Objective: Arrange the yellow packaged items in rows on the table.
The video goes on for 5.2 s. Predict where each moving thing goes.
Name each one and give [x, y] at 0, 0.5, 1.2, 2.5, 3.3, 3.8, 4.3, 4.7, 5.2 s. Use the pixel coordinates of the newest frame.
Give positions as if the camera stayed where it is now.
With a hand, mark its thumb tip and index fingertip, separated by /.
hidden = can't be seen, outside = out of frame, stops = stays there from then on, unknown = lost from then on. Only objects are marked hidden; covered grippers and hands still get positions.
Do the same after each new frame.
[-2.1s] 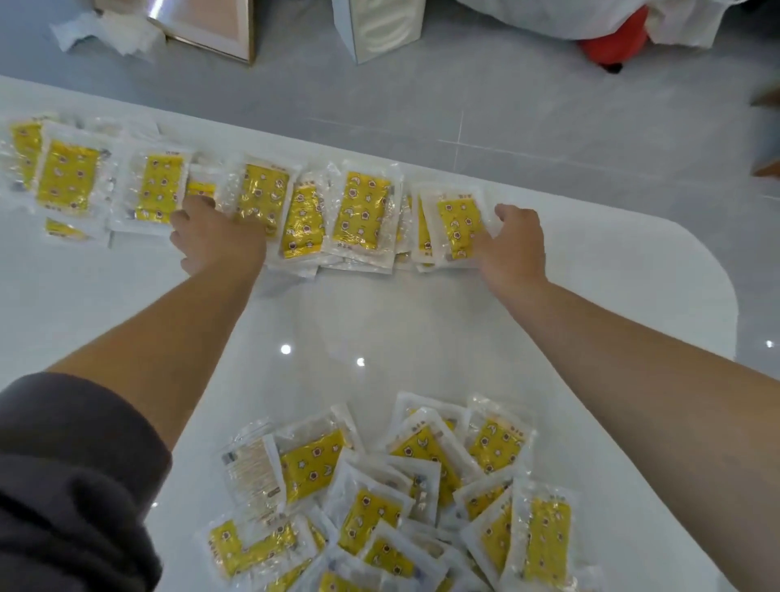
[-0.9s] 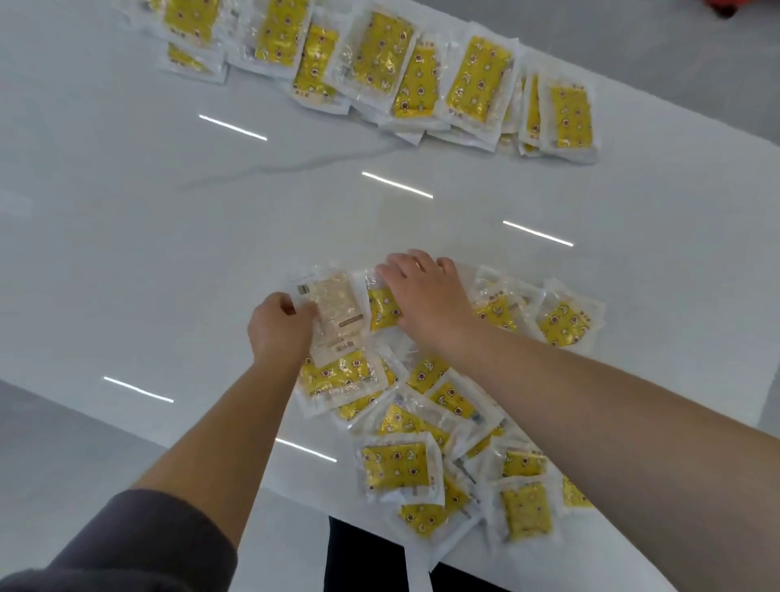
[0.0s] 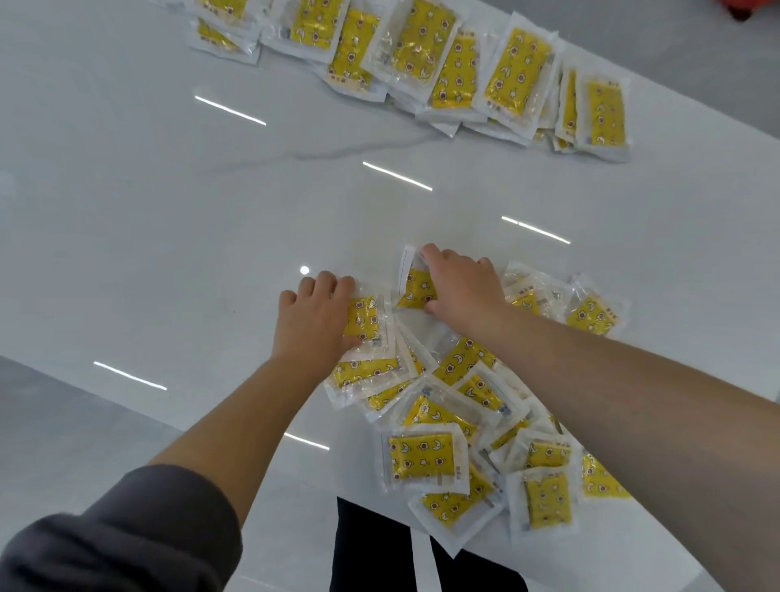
yellow packet with beige back: [358, 320] [353, 348] [347, 328] [271, 249] outside outside stops
yellow packet in clear wrapper: [423, 287] [422, 287] [422, 284] [375, 334] outside [331, 7] stops
bunch of yellow packets: [422, 455] [422, 455] [422, 455] [422, 455] [422, 455] [422, 455] [422, 455] [439, 454] [418, 409]
bunch of yellow packets: [480, 392] [480, 392] [480, 392] hidden hidden hidden hidden [487, 390] [497, 390]
left hand: [365, 335]/[347, 281] [360, 356]/[341, 337] [338, 336]/[331, 332] [273, 235]/[260, 231] outside [251, 36]/[249, 19] [365, 345]/[363, 339] [449, 451]/[425, 364] [424, 396]/[414, 384]
right hand: [425, 297]/[424, 253] [422, 298]/[429, 255] [426, 283]/[433, 266] [385, 322]/[385, 313] outside [341, 79]/[356, 58] [441, 332]/[433, 326] [484, 427]/[489, 390] [485, 395]/[498, 391]

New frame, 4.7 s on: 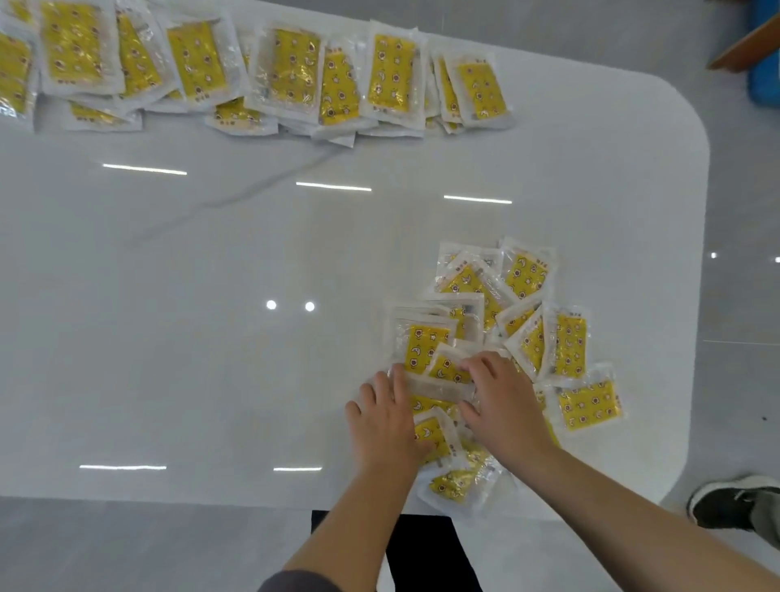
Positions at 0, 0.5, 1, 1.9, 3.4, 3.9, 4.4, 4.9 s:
bunch of yellow packets: [430, 439] [398, 405] [375, 369] [283, 300] [87, 142] [99, 32] [154, 43] [154, 43]
bunch of yellow packets: [453, 367] [462, 364] [434, 339] [415, 295] [181, 125] [232, 34] [302, 72] [302, 72]
left hand: [437, 434]/[392, 361] [399, 391]/[387, 383] [372, 352]/[375, 343] [266, 282]/[268, 269] [40, 98]/[28, 116] outside [199, 101]/[199, 56] [414, 308]/[408, 281]
right hand: [460, 402]/[455, 366] [454, 372]/[464, 364] [439, 326]/[438, 313] [440, 270]/[431, 278] [205, 82]/[202, 97] outside/[259, 9] [360, 119]/[365, 101] [513, 288]/[505, 275]

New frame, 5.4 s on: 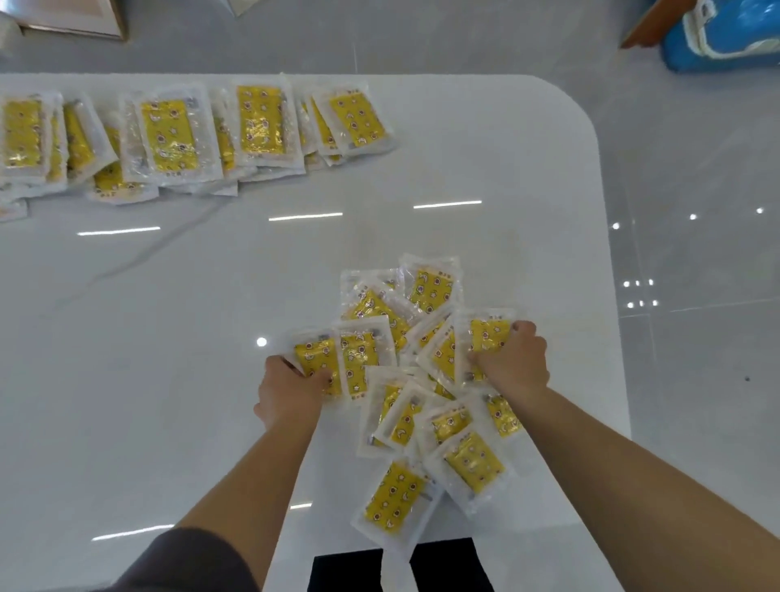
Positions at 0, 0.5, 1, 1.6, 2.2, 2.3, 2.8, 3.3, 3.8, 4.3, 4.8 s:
yellow packet in clear wrapper: [317, 364] [313, 391] [458, 451] [465, 446] [362, 374] [326, 339] [191, 229] [116, 143] stops
bunch of yellow packets: [489, 343] [520, 354] [509, 413] [526, 396] [445, 337] [407, 330] [293, 206] [254, 139] [294, 136] [351, 117] [382, 141]
left hand: [322, 369]/[293, 371] [281, 393]/[289, 376] [480, 458]/[458, 437] [461, 426]/[467, 435] [347, 339]/[322, 341] [297, 320]/[279, 327] [142, 212]/[121, 215] [54, 107]/[50, 100] [212, 152]/[204, 103] [264, 151]/[259, 96] [303, 133]/[287, 86]
right hand: [464, 352]/[510, 329] [514, 360]/[520, 359] [548, 417]/[522, 400] [530, 397]/[543, 390] [439, 344]/[412, 329] [391, 337]/[379, 322] [278, 207]/[282, 191] [238, 138]/[247, 123] [279, 134]/[284, 122] [340, 110]/[343, 108] [371, 129]/[382, 139]

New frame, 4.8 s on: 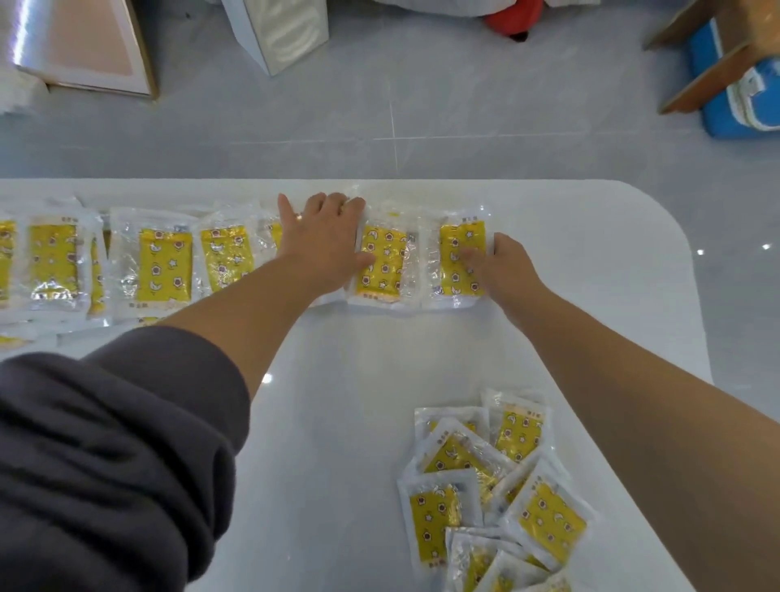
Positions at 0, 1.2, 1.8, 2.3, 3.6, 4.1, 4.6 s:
bunch of yellow packets: [436, 522] [439, 511] [437, 504] [453, 501] [18, 448] outside outside
bunch of yellow packets: [551, 520] [543, 519] [542, 509] [549, 473] [136, 432] [77, 313] [141, 265]
left hand: [376, 251]/[358, 197] [439, 500]/[410, 468] [455, 501]/[417, 481] [452, 477]/[438, 481] outside outside outside
right hand: [455, 249]/[461, 255] [539, 472]/[544, 425] [555, 497]/[568, 494] [568, 447]/[561, 451] [105, 411]/[119, 408] [53, 283]/[58, 290] [117, 229]/[142, 246]

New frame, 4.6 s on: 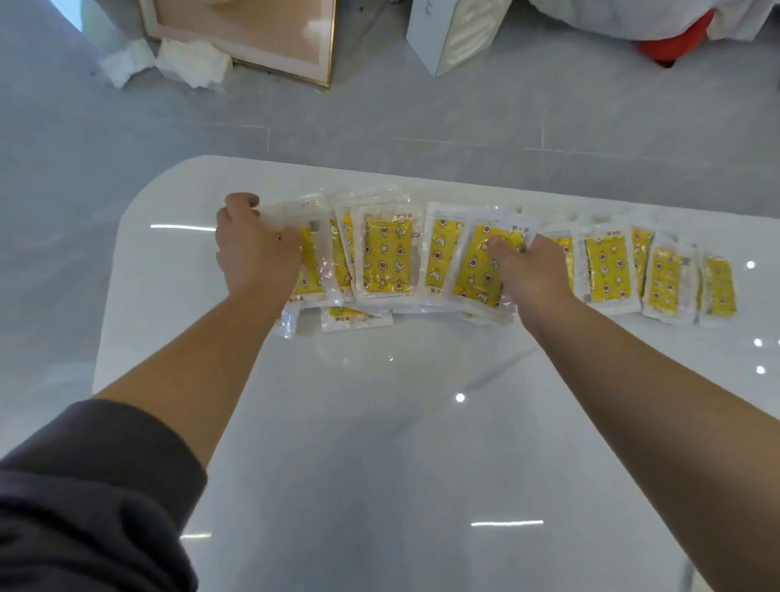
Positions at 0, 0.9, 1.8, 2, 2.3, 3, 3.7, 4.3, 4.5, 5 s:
bunch of yellow packets: [302, 260] [298, 284] [298, 284] [298, 284] [298, 284] [298, 284] [298, 284] hidden hidden hidden
bunch of yellow packets: [487, 264] [535, 259] [535, 259] [535, 259] [535, 259] [535, 259] [535, 259] [535, 259] hidden hidden
bunch of yellow packets: [734, 472] [734, 472] [750, 468] [775, 504] outside outside [498, 365] [342, 237] [313, 240] [322, 243]
bunch of yellow packets: [766, 444] [766, 444] [779, 456] outside outside outside [563, 377] [467, 242] [520, 241] [535, 243]
left hand: [283, 232]/[258, 201] [598, 469]/[604, 459] [708, 450]/[697, 462] [739, 489]/[715, 481] [779, 590]/[750, 560] outside [492, 356]/[488, 343] [341, 237]/[316, 228] [316, 240]/[288, 230] [367, 261]/[322, 218]
right hand: [493, 233]/[502, 249] [718, 435]/[709, 415] [764, 455]/[768, 447] outside outside outside [554, 382]/[544, 365] [452, 241]/[468, 255] [512, 234]/[535, 246] [580, 267]/[595, 243]

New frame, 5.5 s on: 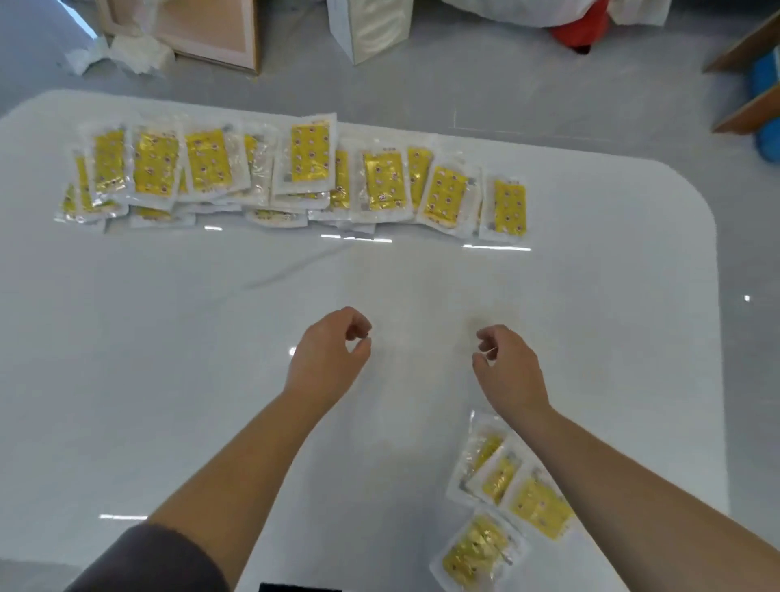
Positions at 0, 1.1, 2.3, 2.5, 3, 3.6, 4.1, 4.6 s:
bunch of yellow packets: [475, 552] [491, 531] [477, 464] [474, 463] [403, 412] [249, 153] [212, 148] [210, 146]
bunch of yellow packets: [541, 507] [526, 492] [542, 457] [529, 453] [513, 412] [395, 213] [432, 205] [428, 210]
left hand: [367, 337]/[370, 329] [480, 537]/[475, 531] [471, 473]/[465, 481] [470, 473]/[469, 479] [410, 405]/[405, 396] [252, 148]/[238, 148] [205, 146]/[174, 125] [411, 355]/[399, 335]
right hand: [478, 353]/[478, 334] [526, 507]/[544, 482] [537, 448]/[538, 434] [524, 439]/[525, 433] [504, 401]/[501, 386] [382, 191]/[387, 186] [422, 175]/[472, 144] [525, 361]/[568, 339]

